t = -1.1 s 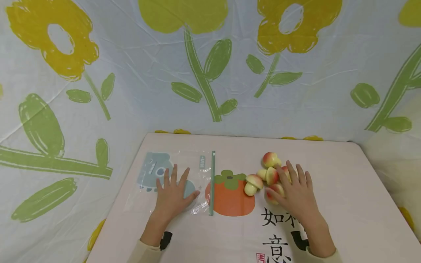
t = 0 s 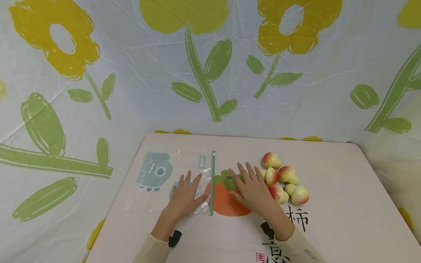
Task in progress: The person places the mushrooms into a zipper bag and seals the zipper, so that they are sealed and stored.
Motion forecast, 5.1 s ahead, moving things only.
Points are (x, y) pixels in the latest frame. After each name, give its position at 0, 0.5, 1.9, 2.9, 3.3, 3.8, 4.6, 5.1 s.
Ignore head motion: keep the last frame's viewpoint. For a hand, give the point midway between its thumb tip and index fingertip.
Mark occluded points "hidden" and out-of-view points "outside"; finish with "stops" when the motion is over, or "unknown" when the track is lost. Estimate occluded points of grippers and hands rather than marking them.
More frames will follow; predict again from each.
left hand: (204, 186) (205, 188) (206, 190) (194, 180) (188, 178) (179, 175) (186, 180) (191, 180)
right hand: (232, 183) (220, 190) (217, 190) stops

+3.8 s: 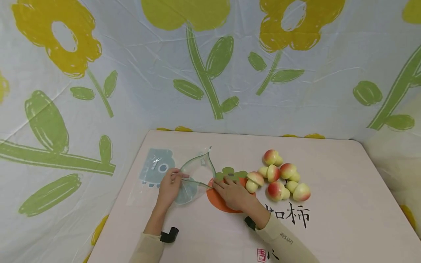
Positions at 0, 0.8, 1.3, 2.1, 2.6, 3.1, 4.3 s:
left hand: (181, 173) (188, 177) (193, 177) stops
right hand: (218, 190) (218, 191) (218, 190) (217, 188) (220, 184) (235, 178) (305, 169)

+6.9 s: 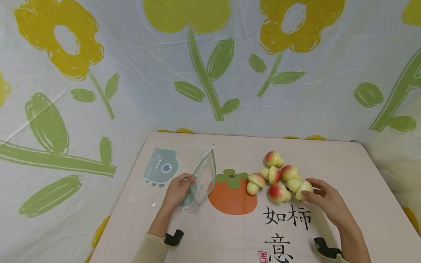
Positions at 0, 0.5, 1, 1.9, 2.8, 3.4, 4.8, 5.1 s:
red-capped yellow toy mushroom: (301, 189) (290, 181) (266, 173) (230, 166) (211, 170) (211, 172) (198, 174) (197, 173)
right hand: (307, 186) (294, 178) (270, 170) (232, 164) (213, 168) (212, 170) (208, 178) (206, 179)

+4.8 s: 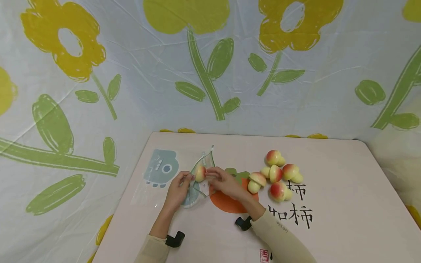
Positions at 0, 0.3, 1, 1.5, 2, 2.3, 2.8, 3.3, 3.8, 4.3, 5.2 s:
right hand: (209, 177) (207, 177) (207, 177) (212, 174) (222, 170) (230, 169) (248, 166) (275, 164) (298, 162) (305, 164) (298, 172)

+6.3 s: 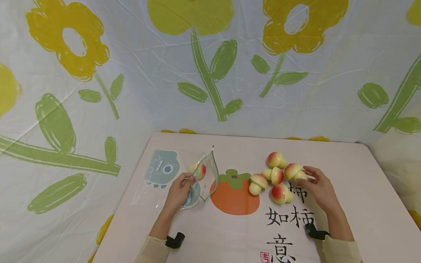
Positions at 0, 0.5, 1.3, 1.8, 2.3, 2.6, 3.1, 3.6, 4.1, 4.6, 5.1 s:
red-capped yellow toy mushroom: (295, 174) (291, 169) (265, 165) (244, 162) (230, 164) (221, 163) (211, 167) (212, 171) (209, 174) (205, 172) (203, 175)
right hand: (304, 173) (299, 170) (272, 164) (250, 162) (236, 163) (226, 163) (215, 167) (216, 170) (213, 172) stops

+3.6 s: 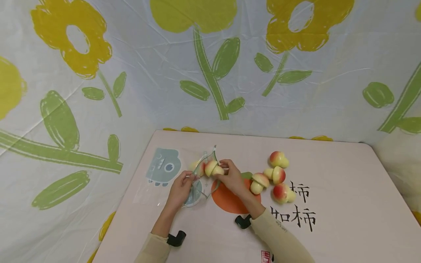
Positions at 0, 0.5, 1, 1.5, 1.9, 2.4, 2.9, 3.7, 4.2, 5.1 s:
red-capped yellow toy mushroom: (214, 169) (210, 172) (207, 170) (204, 173) (200, 174) stops
right hand: (217, 169) (214, 170) (214, 170) (212, 170) (209, 172) (216, 170) (228, 169) (259, 169) (280, 173) (291, 190)

